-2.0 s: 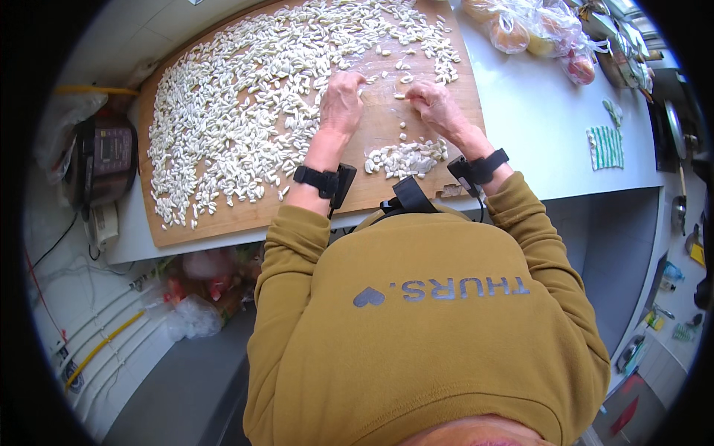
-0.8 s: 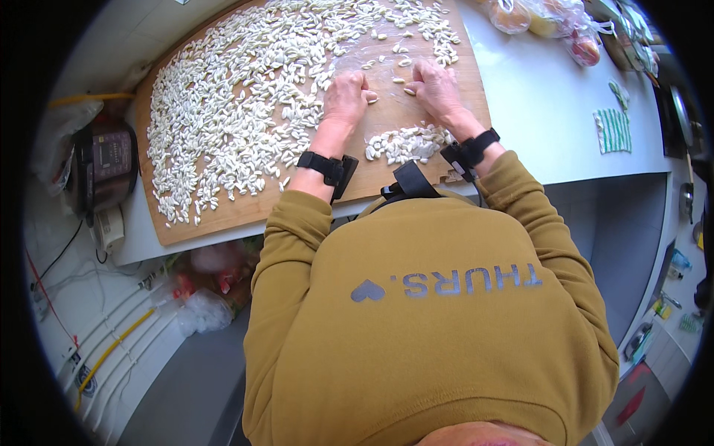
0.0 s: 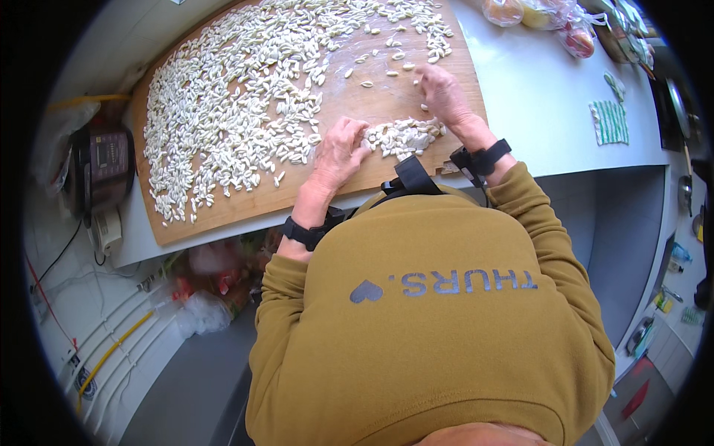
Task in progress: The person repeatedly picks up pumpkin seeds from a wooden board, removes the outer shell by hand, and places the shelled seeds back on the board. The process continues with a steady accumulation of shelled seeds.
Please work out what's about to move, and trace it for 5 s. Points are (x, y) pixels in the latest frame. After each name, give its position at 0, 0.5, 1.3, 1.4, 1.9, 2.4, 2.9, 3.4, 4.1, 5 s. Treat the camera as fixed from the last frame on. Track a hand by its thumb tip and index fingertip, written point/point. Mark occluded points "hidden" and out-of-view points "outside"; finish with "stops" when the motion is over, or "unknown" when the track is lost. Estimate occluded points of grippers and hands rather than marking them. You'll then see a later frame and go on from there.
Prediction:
small clump of pale seed-like pieces: (366, 138) (376, 107) (387, 92) (387, 87) (377, 93) (387, 87) (375, 93) (372, 98) (367, 108) (369, 104)
pale oval seed-like piece: hidden hidden hidden hidden (411, 92) (410, 79) (409, 67) stops
left hand: (364, 148)/(366, 127) (364, 110)/(366, 94) (394, 93)/(396, 82) (388, 90)/(389, 82) (379, 94)/(382, 92) (392, 95)/(389, 90) (374, 94)/(374, 89) (371, 91)/(374, 87) (347, 120)/(340, 116) (363, 108)/(362, 104)
right hand: (424, 80)/(415, 73) (400, 101)/(395, 94) (397, 84)/(395, 81) (400, 84)/(400, 80) (411, 84)/(417, 81) (400, 87)/(399, 88) (420, 79)/(419, 75) (421, 83)/(419, 80) (446, 73)/(459, 70) (376, 107)/(381, 103)

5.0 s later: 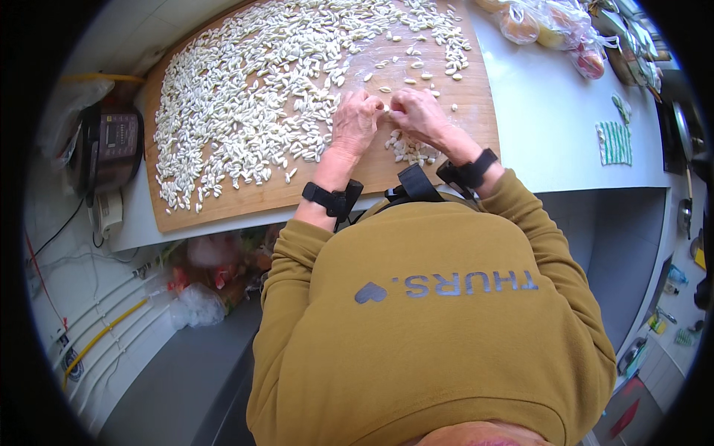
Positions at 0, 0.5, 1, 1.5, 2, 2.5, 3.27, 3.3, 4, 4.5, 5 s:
small clump of pale seed-like pieces: (385, 109) (391, 105) (416, 90) (426, 97) (426, 94) (397, 91) (422, 106) (422, 105) (410, 103) (421, 110) (396, 100)
left hand: (379, 113)/(378, 109) (384, 105)/(388, 105) (410, 85)/(414, 85) (418, 93)/(426, 90) (417, 89)/(422, 89) (398, 79)/(398, 79) (423, 105)/(427, 101) (423, 105)/(427, 100) (409, 102)/(408, 98) (414, 104)/(415, 103) (394, 97)/(400, 96)
right hand: (391, 113)/(397, 110) (466, 99)/(465, 96) (470, 97)/(470, 91) (437, 96)/(434, 93) (442, 91)/(435, 88) (456, 108)/(452, 105) (474, 116)/(477, 114) (476, 115)/(477, 112) (444, 102)/(443, 99) (427, 117)/(425, 116) (433, 122)/(434, 121)

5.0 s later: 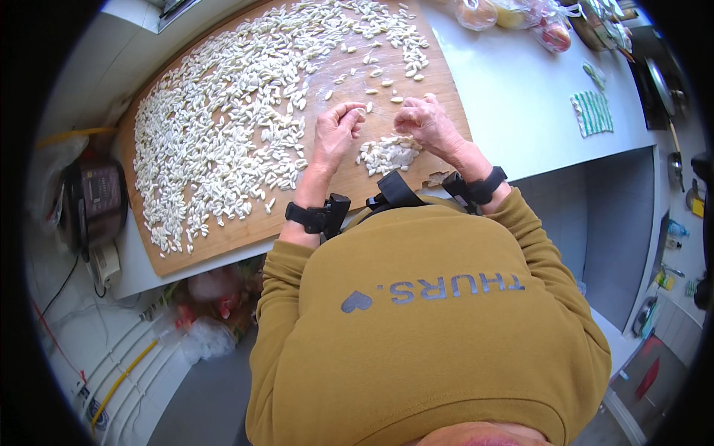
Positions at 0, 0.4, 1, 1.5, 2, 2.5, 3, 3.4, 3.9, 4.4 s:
small clump of pale seed-like pieces: (361, 113) (362, 110) (367, 109) (369, 108) (380, 111) (377, 111) (340, 121) (345, 125) (362, 121) (375, 112)
left hand: (358, 110)/(364, 108) (357, 112)/(361, 108) (360, 113)/(365, 111) (365, 111)/(367, 105) (377, 110)/(376, 110) (376, 114)/(377, 112) (337, 122)/(337, 118) (338, 126)/(338, 121) (360, 122)/(361, 120) (374, 113)/(373, 107)
right hand: (401, 129)/(402, 127) (390, 112)/(393, 107) (416, 114)/(418, 113) (411, 110)/(420, 107) (384, 111)/(383, 108) (381, 110)/(381, 106) (406, 86)/(403, 83) (415, 109)/(413, 105) (418, 93)/(407, 89) (381, 109)/(374, 111)

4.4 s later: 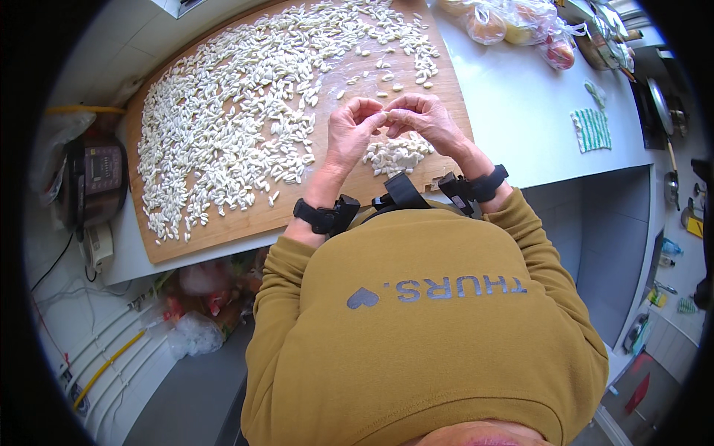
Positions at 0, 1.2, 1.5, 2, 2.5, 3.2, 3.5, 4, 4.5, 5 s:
left hand: (383, 115)/(383, 109) (345, 128)/(337, 126) (337, 118)/(332, 117) (337, 109)/(344, 105) (420, 162)/(419, 167) (474, 271)/(458, 269) (476, 285)/(470, 287) (482, 306)/(475, 303) (481, 278)/(474, 273) (478, 251)/(460, 248)
right hand: (392, 111)/(384, 113) (420, 101)/(424, 98) (421, 89)/(423, 85) (463, 107)/(455, 99) (484, 205)/(481, 203) (472, 313)/(473, 311) (477, 319)/(475, 318) (480, 329)/(479, 327) (485, 318)/(484, 314) (474, 292)/(471, 289)

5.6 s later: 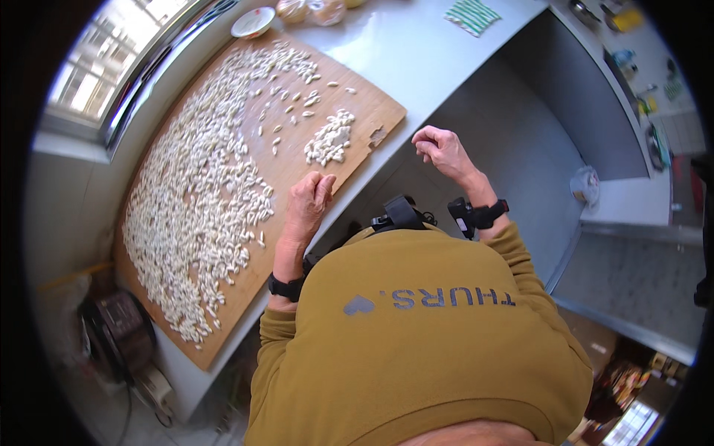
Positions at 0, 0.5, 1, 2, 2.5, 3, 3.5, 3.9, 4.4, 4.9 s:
small heap of pale seed-like pieces: (329, 138) (329, 138) (329, 138) (329, 138) (329, 138) (329, 138) (329, 138) (329, 138) (334, 135) (305, 153)
left hand: (330, 176)/(326, 191) (321, 173)/(311, 172) (326, 140)/(318, 125) (261, 138)/(260, 140) (279, 121)/(275, 121) (273, 117)/(266, 118) (251, 114)/(257, 106) (266, 126)/(268, 123) (328, 148)/(323, 131) (316, 170)/(327, 155)
right hand: (419, 143)/(415, 144) (358, 121)/(354, 117) (343, 117)/(342, 116) (326, 86)/(323, 85) (310, 87)/(307, 88) (304, 87)/(307, 83) (311, 92)/(308, 93) (306, 100)/(309, 99) (347, 99)/(343, 99) (352, 119)/(353, 114)

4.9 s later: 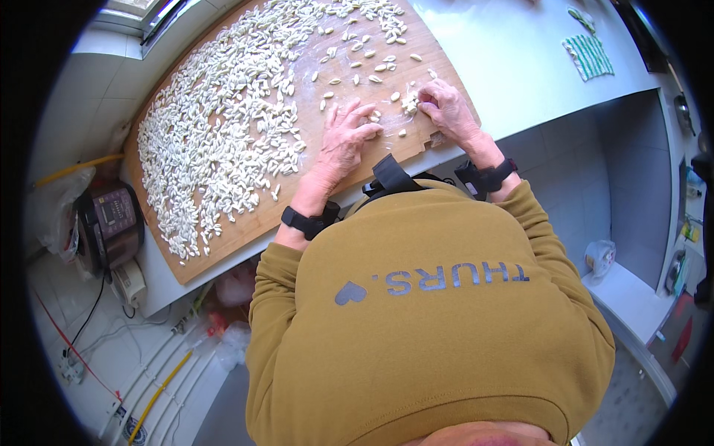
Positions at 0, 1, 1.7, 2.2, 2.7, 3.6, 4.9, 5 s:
small heap of pale seed-like pieces: (355, 119) (337, 123) stops
left hand: (360, 139)/(378, 129) (397, 131)/(395, 127) (401, 89)/(401, 82) (412, 82)/(408, 63) (400, 82)/(406, 78) (423, 82)/(423, 81) (395, 79)/(399, 77) (397, 80)/(401, 78)
right hand: (421, 102)/(424, 98) (429, 92)/(431, 89) (418, 86)/(417, 83) (426, 78)/(421, 78) (433, 93)/(432, 89) (430, 80)/(422, 79) stops

